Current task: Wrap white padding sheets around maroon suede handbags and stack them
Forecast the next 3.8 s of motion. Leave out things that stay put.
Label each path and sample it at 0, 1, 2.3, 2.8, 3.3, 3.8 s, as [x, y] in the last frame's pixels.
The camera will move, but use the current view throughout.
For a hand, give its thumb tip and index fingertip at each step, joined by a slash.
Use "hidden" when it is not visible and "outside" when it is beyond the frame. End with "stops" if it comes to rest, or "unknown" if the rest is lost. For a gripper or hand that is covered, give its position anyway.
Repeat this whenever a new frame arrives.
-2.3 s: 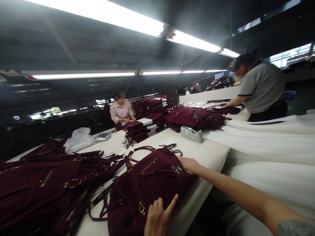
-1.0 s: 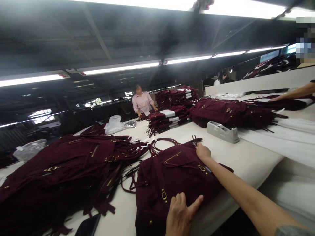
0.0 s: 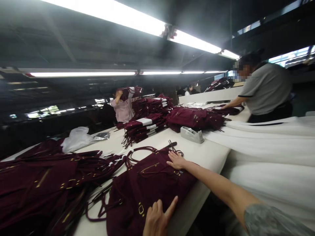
maroon suede handbag: [148, 185] [151, 187] [152, 192] [149, 179] [150, 179] [150, 186]
right hand: [167, 163]/[168, 156] [129, 217]/[124, 207] [110, 197]/[110, 205] [102, 207]/[104, 215] unknown

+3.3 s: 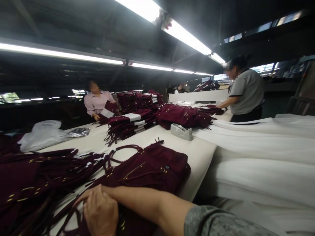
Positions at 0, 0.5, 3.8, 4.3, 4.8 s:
maroon suede handbag: [138, 180] [128, 184] [155, 194] stops
white padding sheet: hidden hidden [270, 169] outside [249, 159]
left hand: [108, 190]/[101, 182] [112, 196]/[98, 198] unknown

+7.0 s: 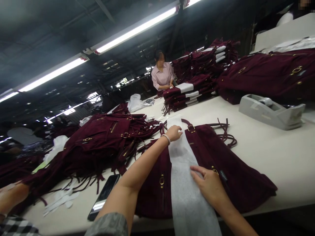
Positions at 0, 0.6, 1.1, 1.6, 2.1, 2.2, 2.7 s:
maroon suede handbag: [194, 172] [194, 172] [194, 172] [187, 171] [188, 171] [189, 168] [186, 167]
white padding sheet: [188, 184] [194, 198] [192, 206] [192, 187] [192, 179] [192, 179] [187, 175]
left hand: [183, 133]/[182, 131] [193, 179]/[190, 162] [196, 190]/[198, 179] [203, 226]/[202, 189] [199, 211]/[196, 180] [197, 207]/[197, 179] [188, 195]/[201, 186]
right hand: [192, 170]/[189, 166] [193, 172]/[189, 167] outside/[221, 212] [213, 218]/[210, 203] [216, 212]/[207, 198] [215, 212]/[206, 197] [211, 191]/[206, 190]

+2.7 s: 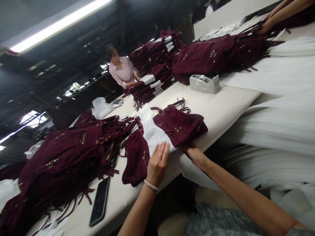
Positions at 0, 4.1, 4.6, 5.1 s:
maroon suede handbag: [160, 138] [172, 142] [173, 145] [177, 139]
white padding sheet: [162, 143] [163, 147] [167, 148] [177, 139]
left hand: [166, 155]/[171, 144] [162, 164]/[163, 161] [166, 162]/[170, 161] [179, 158]/[197, 165]
right hand: [179, 146]/[177, 147] [146, 113]/[144, 108] [163, 119]/[162, 118] [155, 124]/[158, 124]

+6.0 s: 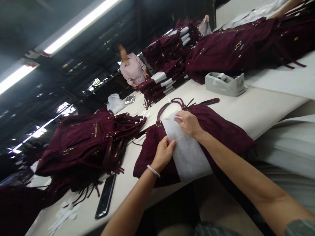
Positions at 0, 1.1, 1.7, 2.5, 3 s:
white padding sheet: [186, 149] [181, 142] [181, 138] [181, 139] [187, 140]
left hand: [177, 141]/[176, 140] [175, 126]/[174, 129] [173, 126]/[172, 128] [172, 124]/[172, 129] [171, 127]/[171, 128]
right hand: [175, 120]/[173, 119] [172, 130]/[165, 131] [182, 146]/[178, 148] [172, 146]/[177, 151] [173, 126]/[172, 120]

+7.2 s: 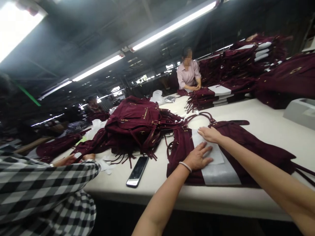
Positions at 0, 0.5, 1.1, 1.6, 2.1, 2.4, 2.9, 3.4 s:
white padding sheet: [214, 157] [211, 156] [208, 150] [209, 150] [208, 150] [209, 150] [208, 156] [211, 153]
piece of clear tape: hidden hidden hidden hidden outside outside outside [221, 150]
left hand: [213, 160]/[211, 147] [211, 159]/[211, 147] [207, 155]/[209, 145] [207, 154]/[210, 144] [206, 154]/[209, 144] [206, 154]/[209, 144] [209, 154]/[210, 145] [212, 156]/[211, 145]
right hand: [198, 135]/[197, 135] [272, 206]/[256, 192] outside outside outside outside outside [218, 148]/[222, 153]

